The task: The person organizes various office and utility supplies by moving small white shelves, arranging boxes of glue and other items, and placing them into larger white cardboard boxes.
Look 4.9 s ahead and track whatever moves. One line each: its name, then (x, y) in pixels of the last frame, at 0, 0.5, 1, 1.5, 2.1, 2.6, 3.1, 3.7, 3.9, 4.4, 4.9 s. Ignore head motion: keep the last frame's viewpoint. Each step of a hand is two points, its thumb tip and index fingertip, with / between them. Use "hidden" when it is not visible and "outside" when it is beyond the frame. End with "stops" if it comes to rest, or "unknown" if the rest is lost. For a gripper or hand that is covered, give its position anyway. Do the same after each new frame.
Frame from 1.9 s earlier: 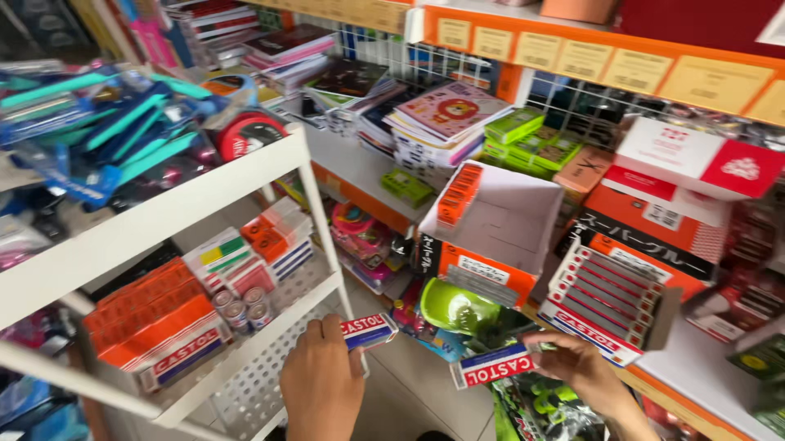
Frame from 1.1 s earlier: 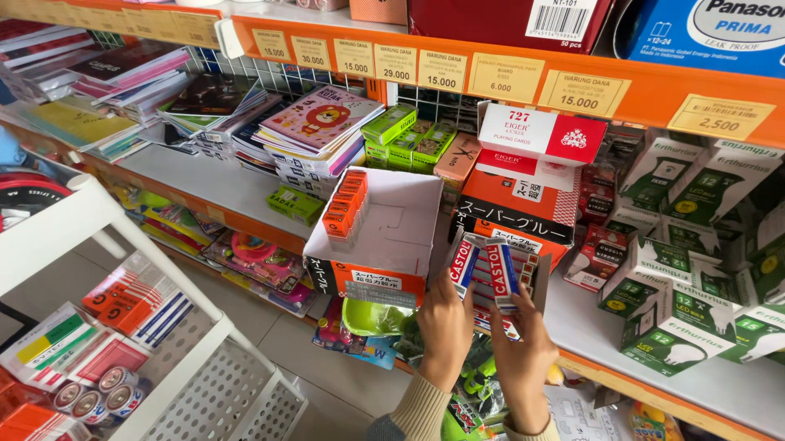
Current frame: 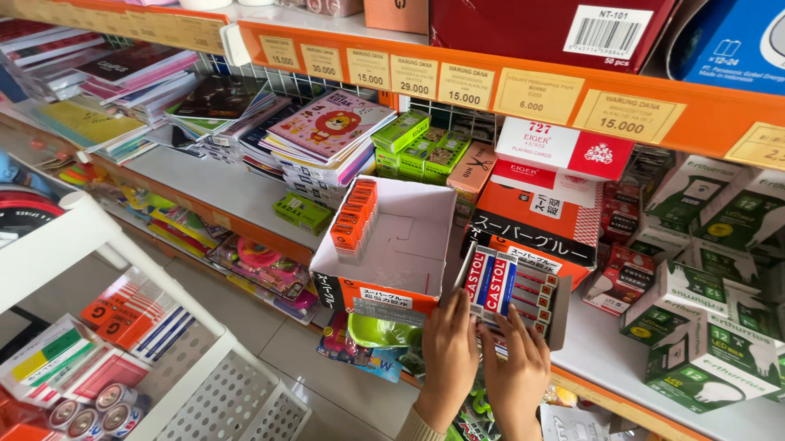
left hand: (475, 317)/(466, 292) (274, 404)/(272, 382) outside outside outside outside outside outside outside outside outside
right hand: (485, 327)/(498, 316) (369, 353)/(373, 337) outside outside outside outside outside outside outside outside (184, 401)/(180, 374)

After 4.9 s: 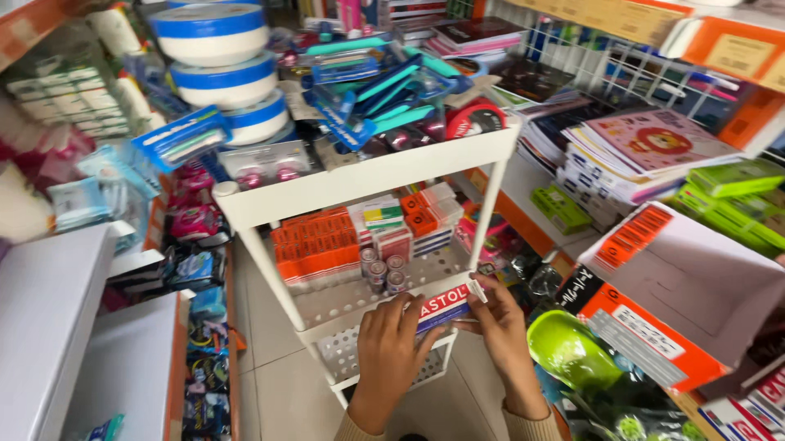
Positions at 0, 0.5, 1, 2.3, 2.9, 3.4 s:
red, white and blue Castol glue box: (443, 305) (694, 396) outside outside stops
left hand: (445, 327)/(422, 298) (660, 394)/(653, 348) outside outside (619, 418)/(612, 371) (353, 406)/(329, 376)
right hand: (472, 296)/(472, 277) outside/(759, 428) outside outside outside outside

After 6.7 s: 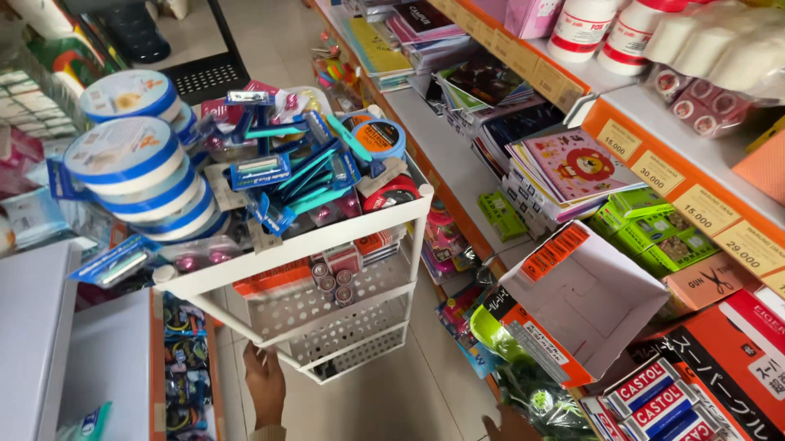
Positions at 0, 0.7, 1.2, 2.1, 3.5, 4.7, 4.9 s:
white tiered plastic shelf cart: (307, 269) (317, 275) (315, 279) (303, 265) (289, 251) (310, 251) (318, 252)
left hand: (270, 349)/(259, 336) (276, 341)/(259, 317) (265, 334)/(255, 316) (244, 294)/(225, 287) (362, 324)/(298, 318) (326, 350)/(278, 317) (318, 352)/(280, 316)
right hand: (482, 422)/(496, 411) (407, 292)/(407, 265) (398, 298)/(403, 273) (369, 321)/(393, 288) (381, 254)/(378, 243) (381, 279)/(377, 276) (385, 294)/(383, 293)

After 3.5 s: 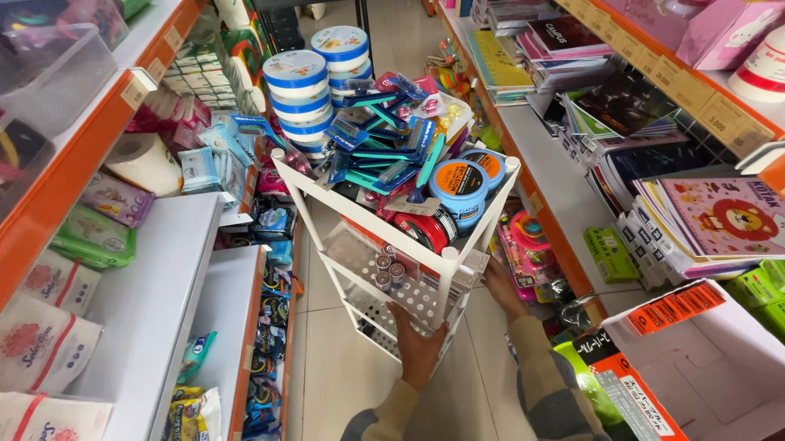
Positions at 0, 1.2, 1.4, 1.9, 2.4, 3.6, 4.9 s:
white tiered plastic shelf cart: (392, 239) (414, 242) (420, 245) (405, 250) (377, 238) (384, 244) (408, 226)
left hand: (445, 323)/(387, 301) (407, 338)/(369, 296) (399, 338)/(370, 296) (362, 322)/(356, 294) (334, 310)/(334, 292) (430, 336)/(361, 328) (376, 314)/(351, 285)
right hand: (476, 261)/(472, 251) (472, 285)/(467, 281) (471, 301)/(467, 300) (443, 329)/(447, 322) (410, 337)/(416, 331) (437, 207)/(445, 190) (477, 241)/(477, 234)

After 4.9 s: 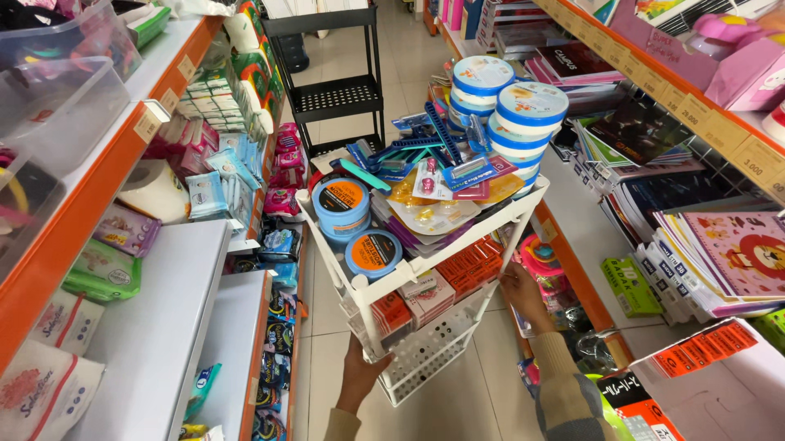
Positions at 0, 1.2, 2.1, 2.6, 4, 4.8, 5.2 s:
small orange super glue pack: hidden hidden hidden (457, 289) (472, 289) (587, 342) (694, 387)
bunch of orange super glue packs: hidden hidden hidden (492, 290) (490, 282) (677, 357) (724, 388)
left hand: (392, 353)/(366, 321) (375, 330)/(360, 302) (447, 320)/(446, 307) (462, 294)/(460, 285) (461, 293)/(470, 282) (574, 346)/(590, 329) (677, 386)/(702, 381)
right hand: (496, 274)/(495, 267) (504, 292)/(508, 289) (509, 320)/(507, 305) (492, 300)/(485, 289) (490, 292)/(485, 276) (688, 380)/(715, 369) (728, 401)/(754, 392)

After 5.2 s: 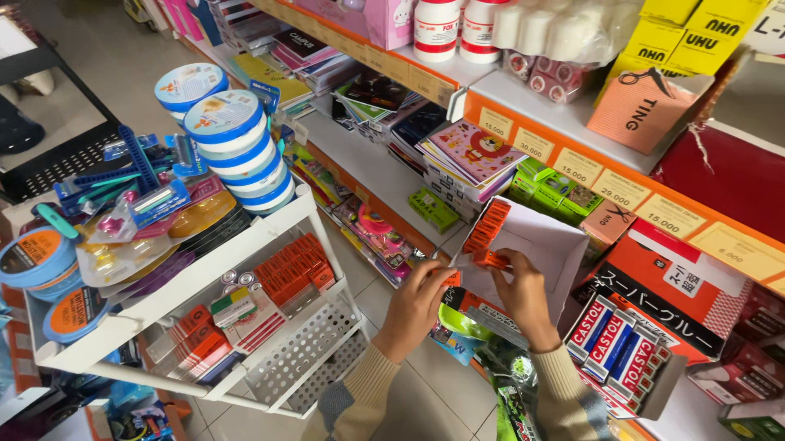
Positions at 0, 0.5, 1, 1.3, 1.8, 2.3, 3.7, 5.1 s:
small orange super glue pack: (450, 279) (470, 272) (470, 263) (471, 255) (471, 256) (464, 258) (446, 287) (446, 287)
bunch of orange super glue packs: (489, 260) (476, 252) stops
left hand: (446, 284)/(456, 270) (464, 275)/(477, 264) (464, 268)/(475, 258) (465, 263)/(473, 257) (463, 258)/(469, 253) (461, 272)/(450, 246) (268, 392)/(259, 373) (278, 314)/(271, 298)
right hand: (492, 268)/(501, 253) (476, 265)/(481, 253) (478, 263)/(478, 257) (479, 272)/(476, 261) (473, 274)/(475, 273) (464, 273)/(474, 257) (418, 309)/(423, 295) (316, 301)/(317, 289)

